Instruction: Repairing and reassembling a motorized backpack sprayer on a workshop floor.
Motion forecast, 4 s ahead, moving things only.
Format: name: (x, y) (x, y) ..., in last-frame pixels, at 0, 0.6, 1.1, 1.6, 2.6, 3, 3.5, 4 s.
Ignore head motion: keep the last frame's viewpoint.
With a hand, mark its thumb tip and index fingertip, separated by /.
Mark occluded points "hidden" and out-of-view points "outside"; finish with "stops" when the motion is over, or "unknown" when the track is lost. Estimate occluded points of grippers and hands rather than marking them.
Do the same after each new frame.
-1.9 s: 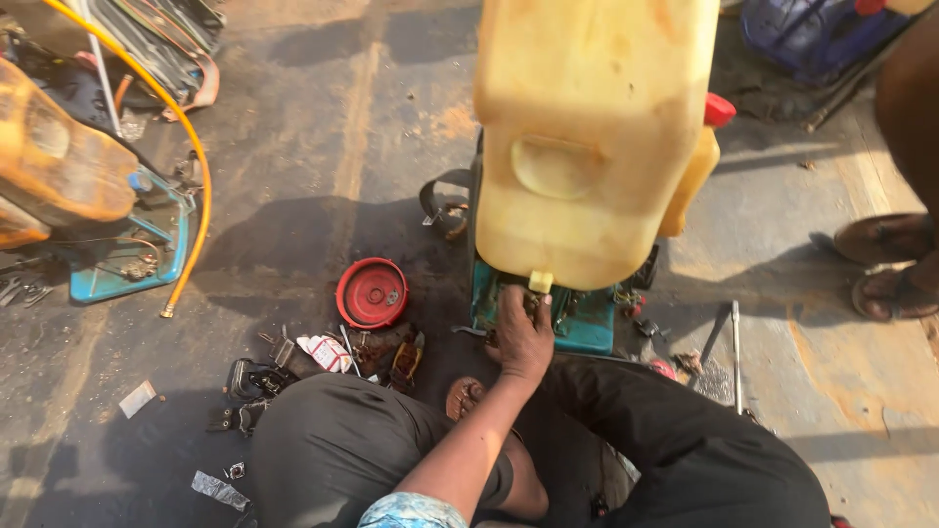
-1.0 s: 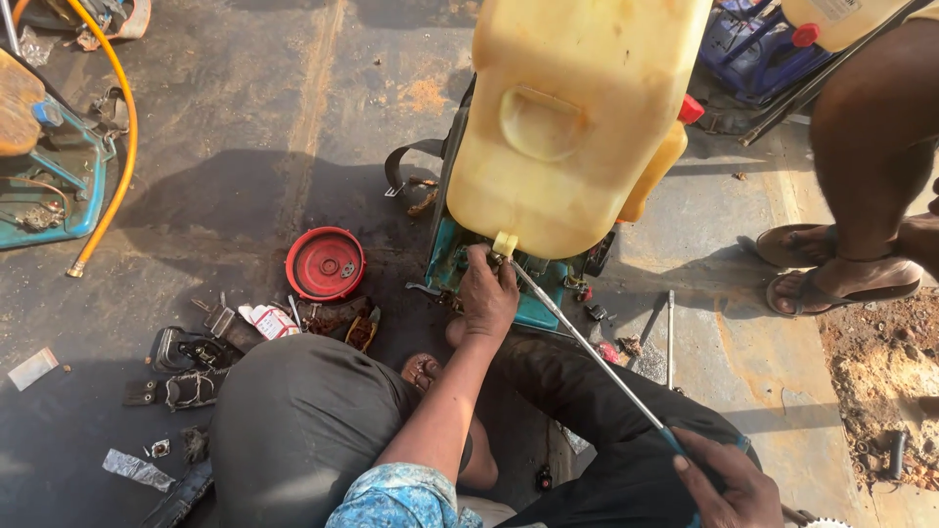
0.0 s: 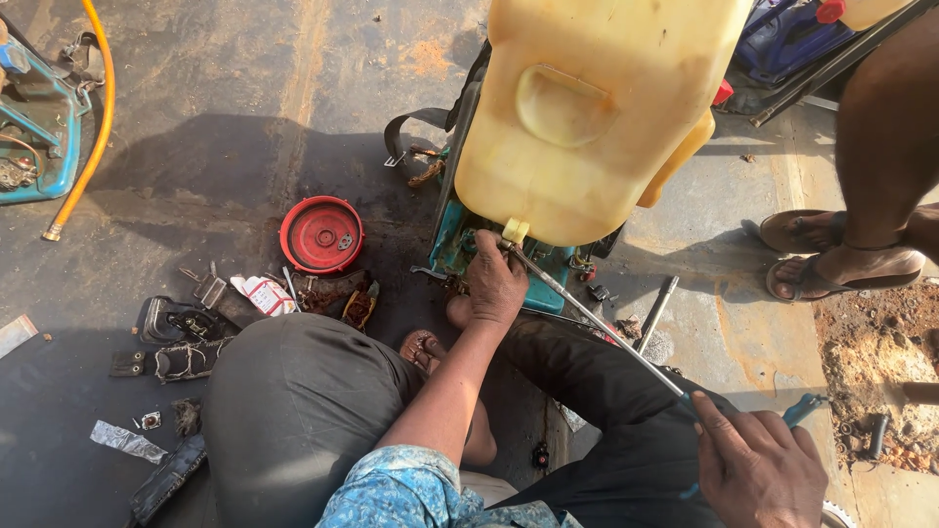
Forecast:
T-handle socket wrench with teal grip: (624, 346) (648, 331) (650, 318) (647, 316) (645, 302) (643, 297) (645, 300) (642, 308)
right hand: (706, 431)/(701, 395) (767, 403)/(787, 369) (761, 399)/(762, 377) (764, 385)/(764, 366) (758, 362)/(764, 344) (761, 368)/(771, 343) (766, 371)/(776, 339) (778, 365)/(785, 341)

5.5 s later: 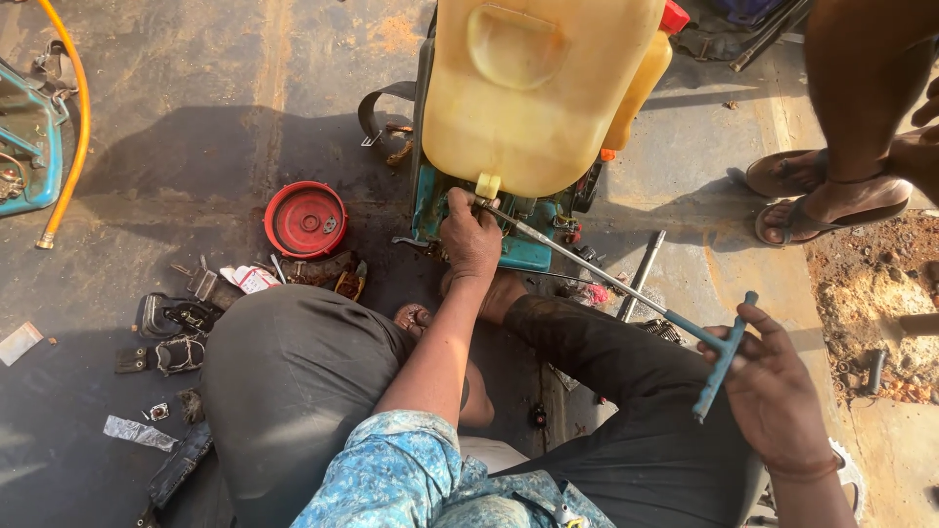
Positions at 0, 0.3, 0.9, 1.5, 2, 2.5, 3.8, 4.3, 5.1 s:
T-handle socket wrench with teal grip: (609, 279) (609, 286) (613, 280) (608, 289) (607, 287) (604, 289) (603, 286) (608, 299) (606, 299)
left hand: (490, 203)/(473, 201) (486, 198)/(470, 196) (487, 203)/(472, 197) (490, 197)/(474, 201) (498, 198)/(476, 204) (498, 195)/(476, 203) (502, 199)/(479, 205) (507, 199)/(483, 205) (510, 209)/(486, 207)
right hand: (733, 353)/(739, 311) (693, 360)/(709, 312) (731, 364)/(742, 326) (723, 356)/(699, 360) (705, 367)/(709, 344) (681, 368)/(660, 341) (694, 360)/(679, 322) (698, 363)/(719, 332) (694, 384)/(697, 352)

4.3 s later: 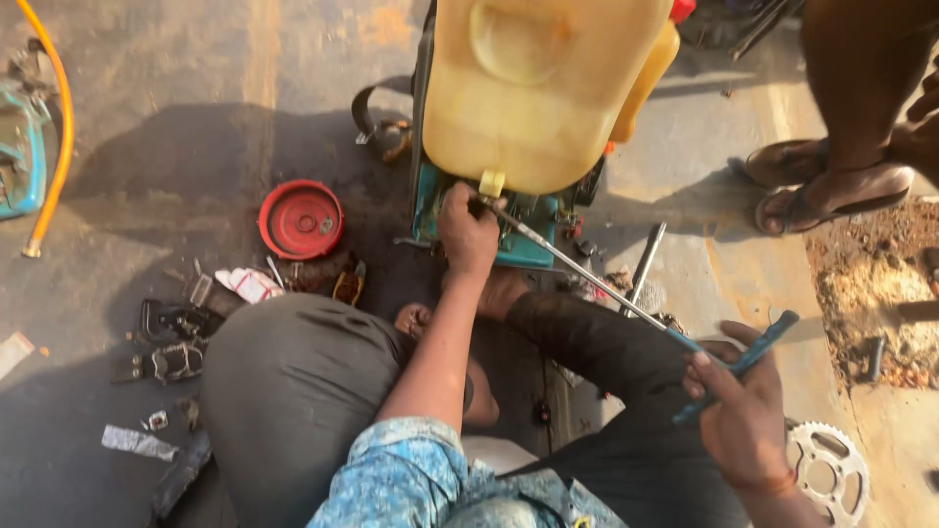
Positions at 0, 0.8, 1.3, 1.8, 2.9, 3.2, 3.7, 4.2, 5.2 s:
T-handle socket wrench with teal grip: (609, 290) (608, 292) (600, 289) (612, 284) (606, 294) (589, 302) (664, 299) (795, 268) (713, 270)
left hand: (503, 190)/(478, 196) (506, 200)/(481, 199) (506, 196)/(488, 196) (509, 196)/(486, 186) (509, 196)/(488, 200) (509, 192)/(485, 204) (515, 197)/(486, 194) (479, 118)/(454, 113) unknown
right hand: (702, 354)/(722, 321) (699, 376)/(701, 344) (688, 362)/(661, 354) (717, 381)/(767, 337) (687, 379)/(675, 336) (667, 380)/(635, 374) (735, 398)/(698, 378) (826, 329)/(799, 319) (769, 284)/(762, 267)

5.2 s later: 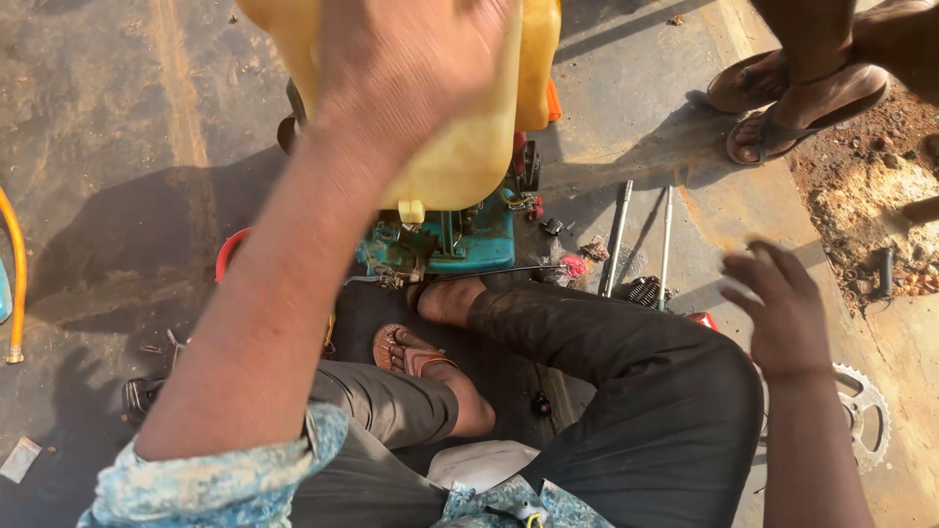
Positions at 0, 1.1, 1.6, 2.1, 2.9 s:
black plastic housing with two bolts: (178, 394) (178, 394) (153, 412) (67, 440) (496, 323)
small metal carburetor with red knob: (528, 207) hidden hidden hidden (569, 269)

